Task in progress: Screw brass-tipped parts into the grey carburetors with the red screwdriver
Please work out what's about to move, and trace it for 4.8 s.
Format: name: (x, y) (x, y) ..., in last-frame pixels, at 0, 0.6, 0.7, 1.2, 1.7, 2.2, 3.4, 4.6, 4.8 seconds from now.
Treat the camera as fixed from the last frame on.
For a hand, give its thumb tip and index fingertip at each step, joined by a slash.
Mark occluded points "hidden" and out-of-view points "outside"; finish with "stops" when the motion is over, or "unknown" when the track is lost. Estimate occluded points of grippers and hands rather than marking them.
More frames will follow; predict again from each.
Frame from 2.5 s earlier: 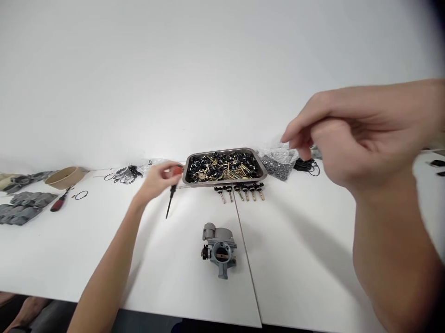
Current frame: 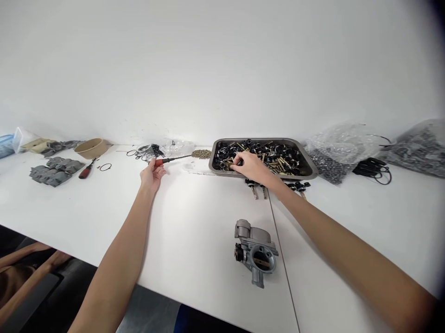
red-handled screwdriver: (163, 161) (164, 162) (164, 163) (164, 162) (158, 157) (126, 149) (123, 154) (178, 156) (173, 155)
left hand: (154, 159)/(158, 163) (156, 158)/(158, 163) (156, 158)/(158, 163) (155, 158)/(157, 164) (146, 154)/(151, 160) (115, 149)/(119, 154) (118, 154)/(116, 153) (171, 151)/(173, 155) (169, 152)/(167, 152)

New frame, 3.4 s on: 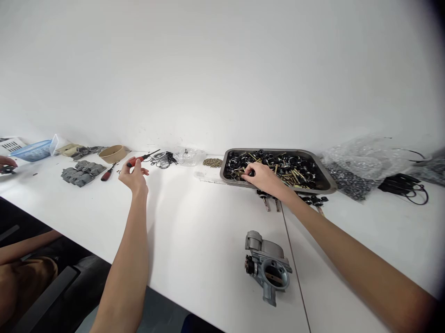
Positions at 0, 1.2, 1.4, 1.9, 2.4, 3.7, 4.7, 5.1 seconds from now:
red-handled screwdriver: (141, 159) (192, 163) (187, 162) (190, 165) (191, 167) (191, 167) (185, 161) (189, 161)
round brass throttle plate: hidden (249, 169) (247, 170) (247, 170) (255, 188) hidden (272, 274) (271, 272)
left hand: (139, 160)/(137, 159) (186, 159)/(188, 162) (184, 159)/(182, 160) (191, 163)/(188, 163) (191, 164)/(188, 164) (193, 165)/(191, 165) (180, 158)/(180, 160) (182, 156)/(183, 162)
right hand: (244, 176)/(247, 177) (246, 168)/(250, 169) (245, 168)/(250, 169) (245, 169)/(249, 170) (257, 186)/(255, 185) (282, 270)/(278, 276) (275, 271)/(259, 258) (255, 216)/(252, 214)

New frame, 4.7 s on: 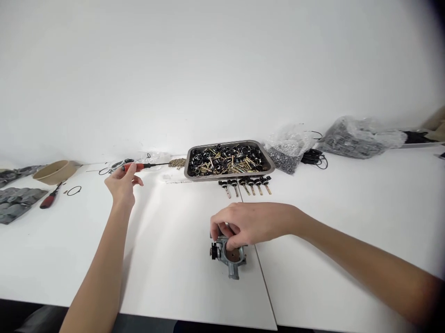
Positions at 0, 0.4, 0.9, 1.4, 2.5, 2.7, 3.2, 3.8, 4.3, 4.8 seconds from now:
red-handled screwdriver: (144, 166) (147, 166) (171, 176) (178, 179) (176, 179) (178, 179) stops
left hand: (137, 164)/(138, 167) (137, 162)/(141, 168) (163, 167)/(166, 175) (170, 169)/(173, 179) (169, 169)/(171, 178) (170, 169)/(173, 178) (170, 169)/(173, 178) (170, 170)/(174, 178) stops
right hand: (231, 250)/(220, 243) (213, 206)/(213, 204) (215, 196)/(214, 192) (213, 200)/(214, 196) (215, 196)/(215, 195) (215, 196)/(215, 195) (216, 193)/(217, 192) stops

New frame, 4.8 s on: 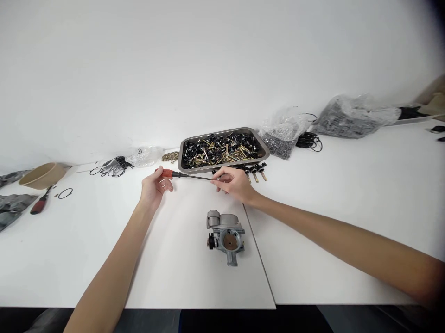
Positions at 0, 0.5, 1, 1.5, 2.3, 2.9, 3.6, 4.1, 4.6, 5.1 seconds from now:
red-handled screwdriver: (173, 174) (175, 174) (173, 173) (150, 166) (154, 135) (202, 180) (222, 191) (222, 191) (234, 192) (226, 201)
grey carburetor: (226, 236) (226, 236) (226, 236) (226, 236) (225, 238) (226, 239) (226, 239) (227, 239) (227, 238) (220, 246)
left hand: (164, 166)/(169, 173) (167, 169)/(172, 174) (164, 165)/(169, 172) (140, 161)/(147, 165) (136, 107)/(146, 117) (203, 164)/(209, 156) (231, 182)/(233, 181) (231, 184)/(230, 181) (228, 194)/(265, 166) (241, 209)/(259, 144)
right hand: (212, 182)/(214, 182) (212, 180)/(215, 178) (211, 184)/(211, 175) (243, 213)/(218, 195) (247, 266)/(207, 243) (248, 265)/(209, 243) (249, 265)/(211, 244) (249, 265)/(212, 244) (248, 266)/(209, 245) (290, 145)/(258, 125)

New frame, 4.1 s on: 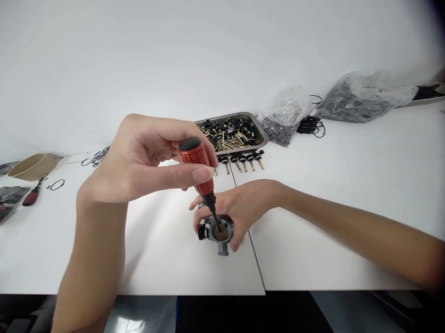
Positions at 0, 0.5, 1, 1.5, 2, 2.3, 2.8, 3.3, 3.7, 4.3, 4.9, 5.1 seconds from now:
red-handled screwdriver: (204, 180) (214, 182) (203, 193) (212, 191) (201, 181) (208, 187) (209, 187) (194, 200) (202, 187) (205, 188) (203, 198) (207, 190)
grey carburetor: (217, 230) (217, 229) (193, 246) (193, 246) (193, 246) (193, 246) (208, 236) (206, 237) (206, 234) (202, 234) (199, 247) (196, 239)
left hand: (214, 172)/(213, 169) (209, 184)/(251, 148) (220, 202)/(243, 117) (220, 204)/(253, 141) (226, 219)/(241, 146) (237, 224)/(227, 165) (210, 196)/(244, 179) (201, 198)/(243, 204) (207, 184)/(246, 152) (219, 163)/(244, 170) unknown
right hand: (238, 256)/(202, 235) (238, 257)/(199, 235) (285, 117)/(243, 91) (235, 166)/(200, 178) (189, 179)/(199, 170) unknown

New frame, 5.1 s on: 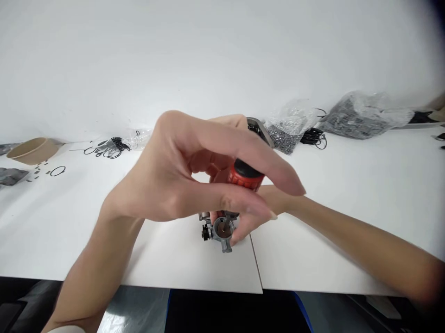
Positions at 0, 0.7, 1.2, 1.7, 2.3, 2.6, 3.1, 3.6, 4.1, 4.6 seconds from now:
red-handled screwdriver: (242, 183) (242, 185) (250, 185) (250, 186) (247, 187) (250, 191) hidden (238, 190) (236, 184) (231, 179)
left hand: (284, 203)/(300, 186) (267, 203)/(302, 175) (266, 210)/(312, 183) (265, 205)/(292, 196) (270, 213)/(288, 188) unknown

